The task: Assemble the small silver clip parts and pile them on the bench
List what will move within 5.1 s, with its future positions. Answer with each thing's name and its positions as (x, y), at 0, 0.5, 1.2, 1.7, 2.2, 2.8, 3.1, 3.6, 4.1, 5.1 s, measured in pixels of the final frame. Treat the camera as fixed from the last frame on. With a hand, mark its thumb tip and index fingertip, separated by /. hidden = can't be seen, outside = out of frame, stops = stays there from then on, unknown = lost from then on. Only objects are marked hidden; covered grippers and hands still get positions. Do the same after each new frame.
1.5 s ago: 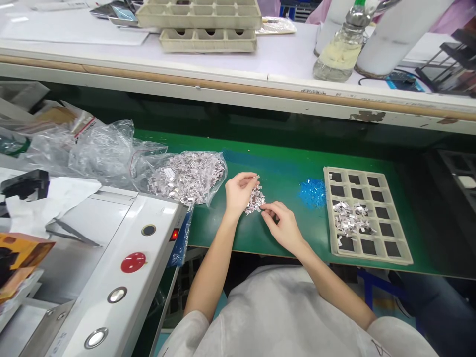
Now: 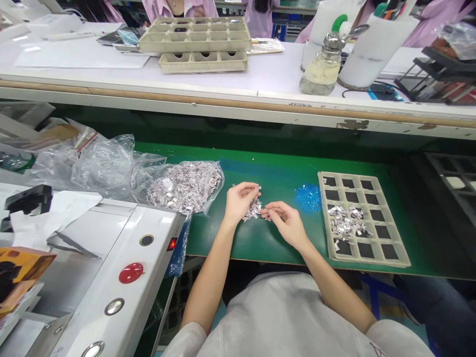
small silver clip: (260, 188) (263, 193) (269, 194) (269, 193) (270, 194) (270, 194) (271, 194) (270, 198) (269, 214) (271, 210)
left hand: (261, 189)/(259, 187) (265, 192)/(263, 190) (270, 196)/(265, 195) (271, 197)/(266, 192) (273, 199)/(267, 196) (274, 199)/(267, 195) (275, 200)/(267, 195) (274, 203)/(268, 191) (259, 195)/(265, 192) (272, 217)/(274, 215)
right hand: (269, 210)/(265, 209) (273, 206)/(274, 208) (273, 194)/(274, 195) (275, 194)/(275, 195) (275, 193)/(273, 194) (273, 194)/(272, 194) (273, 192)/(271, 192) (273, 198)/(271, 192) (273, 214)/(268, 211) (339, 225)/(327, 213)

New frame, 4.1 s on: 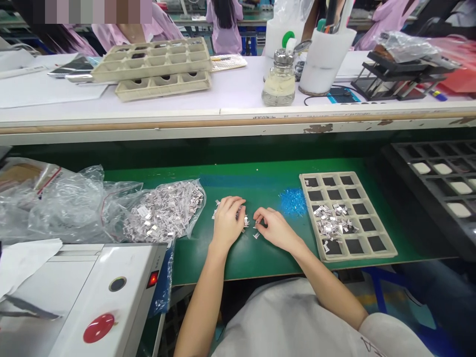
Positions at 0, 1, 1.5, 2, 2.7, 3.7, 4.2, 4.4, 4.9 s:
left hand: (243, 208)/(248, 203) (258, 228)/(261, 225) (253, 224)/(256, 215) (237, 220)/(242, 216) (235, 205)/(237, 200) (254, 189)/(252, 193) (254, 183)/(250, 186) stops
right hand: (260, 224)/(254, 222) (326, 224)/(313, 214) (316, 222)/(307, 215) (277, 200)/(269, 198) (278, 171)/(272, 168) (280, 173)/(276, 173) (281, 175)/(277, 179) (278, 174)/(275, 177) (263, 180)/(260, 181)

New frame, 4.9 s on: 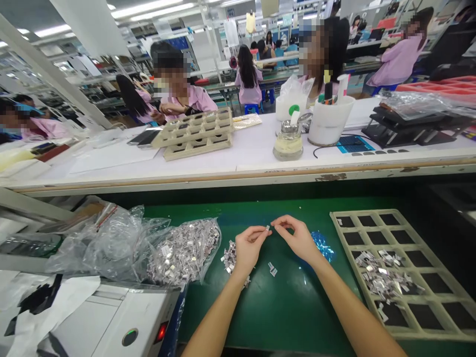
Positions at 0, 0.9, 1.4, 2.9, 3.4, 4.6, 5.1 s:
small silver clip: (268, 228) (269, 228) (271, 231) (273, 253) stops
small silver clip: hidden hidden hidden hidden (262, 239) (267, 231) (265, 230)
left hand: (268, 230)/(266, 229) (270, 232)/(267, 230) (271, 235)/(269, 232) (249, 254)/(249, 259) (262, 238)/(262, 239) (270, 234)/(267, 233) (268, 236)/(263, 231)
right hand: (275, 223)/(273, 224) (271, 227)/(269, 228) (274, 230)/(269, 225) (291, 213)/(289, 213) (293, 213)/(289, 214) (273, 226)/(272, 228) (269, 230)/(267, 231)

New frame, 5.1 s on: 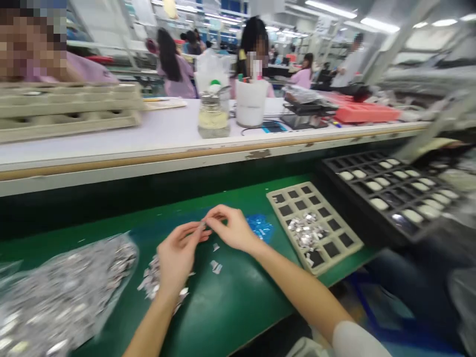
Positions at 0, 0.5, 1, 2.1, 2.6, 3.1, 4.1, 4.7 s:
small silver clip: (203, 222) (204, 227) (208, 224) (206, 228) (206, 230) (209, 249) (215, 245) (215, 245)
right hand: (206, 221)/(205, 223) (201, 232)/(203, 227) (207, 222)/(206, 223) (209, 223)/(206, 219) (214, 224)/(209, 223) (214, 241)/(211, 238) (232, 203)/(229, 205) (209, 224)/(205, 228)

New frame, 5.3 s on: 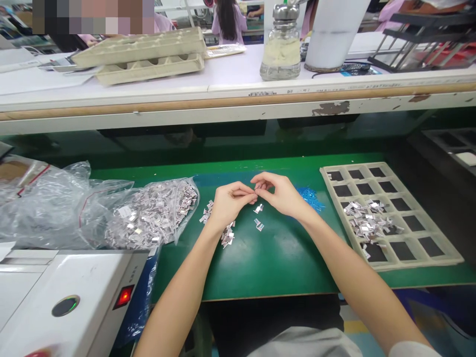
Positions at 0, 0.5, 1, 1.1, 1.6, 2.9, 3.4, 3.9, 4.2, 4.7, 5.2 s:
small silver clip: (254, 191) (258, 201) stops
small silver clip: hidden hidden hidden hidden (246, 197) (251, 191) (255, 200) stops
small silver clip: hidden hidden hidden hidden hidden hidden hidden hidden (229, 199) (241, 188) (248, 189)
left hand: (259, 195)/(254, 194) (229, 212)/(228, 207) (231, 207)/(233, 207) (233, 205)/(235, 205) (248, 199)/(247, 196) (256, 197)/(249, 195) (228, 205)/(226, 203) (229, 205)/(227, 209) (233, 199)/(231, 201) (245, 191)/(239, 189) (253, 191)/(244, 190)
right hand: (258, 189)/(251, 186) (261, 199)/(256, 199) (278, 173)/(271, 169) (277, 173)/(270, 169) (276, 173)/(271, 173) (256, 191)/(247, 188) (260, 198)/(253, 198) (273, 173)/(267, 168) (273, 173)/(266, 172) (271, 173)/(267, 177) (253, 185)/(251, 188)

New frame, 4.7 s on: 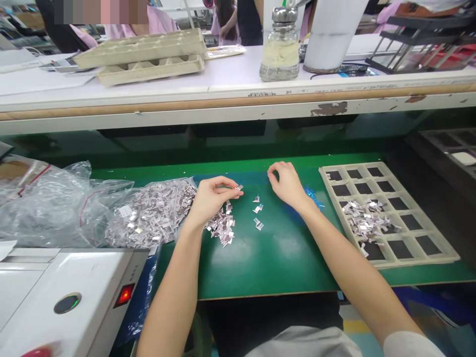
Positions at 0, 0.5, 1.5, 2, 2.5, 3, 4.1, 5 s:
small silver clip: (240, 187) (247, 188) (252, 198) (253, 203) (253, 203) (253, 203) hidden hidden
small silver clip: hidden hidden hidden hidden (236, 193) (242, 191) (246, 194) (253, 202)
left hand: (244, 190)/(238, 188) (252, 191)/(244, 190) (234, 197)/(231, 193) (227, 200)/(229, 205) (237, 195)/(238, 195) (248, 195)/(238, 188) (251, 197)/(242, 192) (229, 208)/(226, 207)
right hand: (270, 173)/(267, 177) (253, 185)/(251, 188) (258, 197)/(251, 194) (266, 178)/(262, 176) (269, 174)/(264, 173) (266, 173)/(261, 176) (250, 190)/(247, 193) (257, 198)/(252, 194)

